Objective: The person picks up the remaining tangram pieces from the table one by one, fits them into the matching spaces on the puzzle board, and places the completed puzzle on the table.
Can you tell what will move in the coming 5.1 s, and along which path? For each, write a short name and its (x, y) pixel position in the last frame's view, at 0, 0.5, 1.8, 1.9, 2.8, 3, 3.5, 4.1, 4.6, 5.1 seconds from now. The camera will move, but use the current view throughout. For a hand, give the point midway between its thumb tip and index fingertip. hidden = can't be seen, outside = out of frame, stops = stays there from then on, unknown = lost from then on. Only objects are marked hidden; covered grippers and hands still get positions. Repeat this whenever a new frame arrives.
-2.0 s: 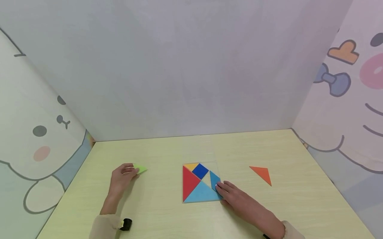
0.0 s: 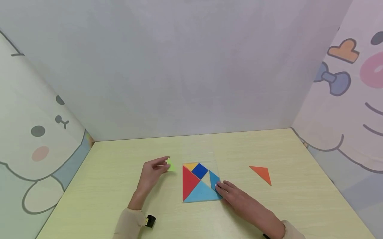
small light green triangle tangram piece: (170, 167) (180, 168) (198, 172) (199, 173) (207, 177) stops
left hand: (167, 164) (177, 165) (197, 168) (198, 168) (206, 172) (206, 172) (206, 173) (208, 176) stops

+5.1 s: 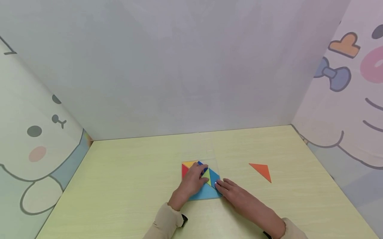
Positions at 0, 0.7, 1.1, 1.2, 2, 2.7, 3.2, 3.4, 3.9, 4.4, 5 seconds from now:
left hand: (208, 175) (209, 177) (204, 175) (202, 175) (193, 181) (189, 191) stops
right hand: (220, 195) (220, 196) (220, 197) (220, 196) (220, 196) (224, 192) (232, 185) (235, 183) (242, 177) (250, 174) (259, 173)

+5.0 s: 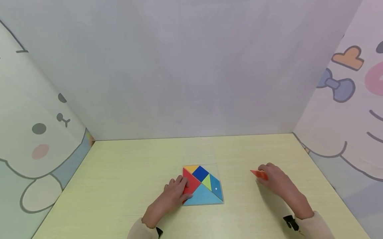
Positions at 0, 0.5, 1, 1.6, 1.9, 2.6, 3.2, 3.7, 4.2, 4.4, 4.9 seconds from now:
right hand: (260, 179) (268, 177) (268, 178) (265, 179) (265, 179) (265, 180) (265, 181) (265, 180) (263, 179) (262, 178) (257, 177)

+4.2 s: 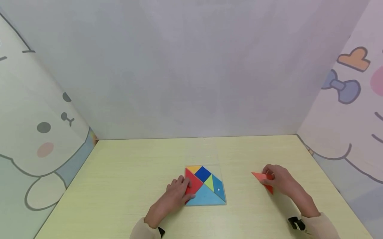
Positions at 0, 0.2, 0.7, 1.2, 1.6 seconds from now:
orange triangle tangram piece: (266, 180) (265, 179) (260, 179) (252, 177) (245, 177)
right hand: (265, 180) (265, 180) (259, 178) (251, 175) (245, 174)

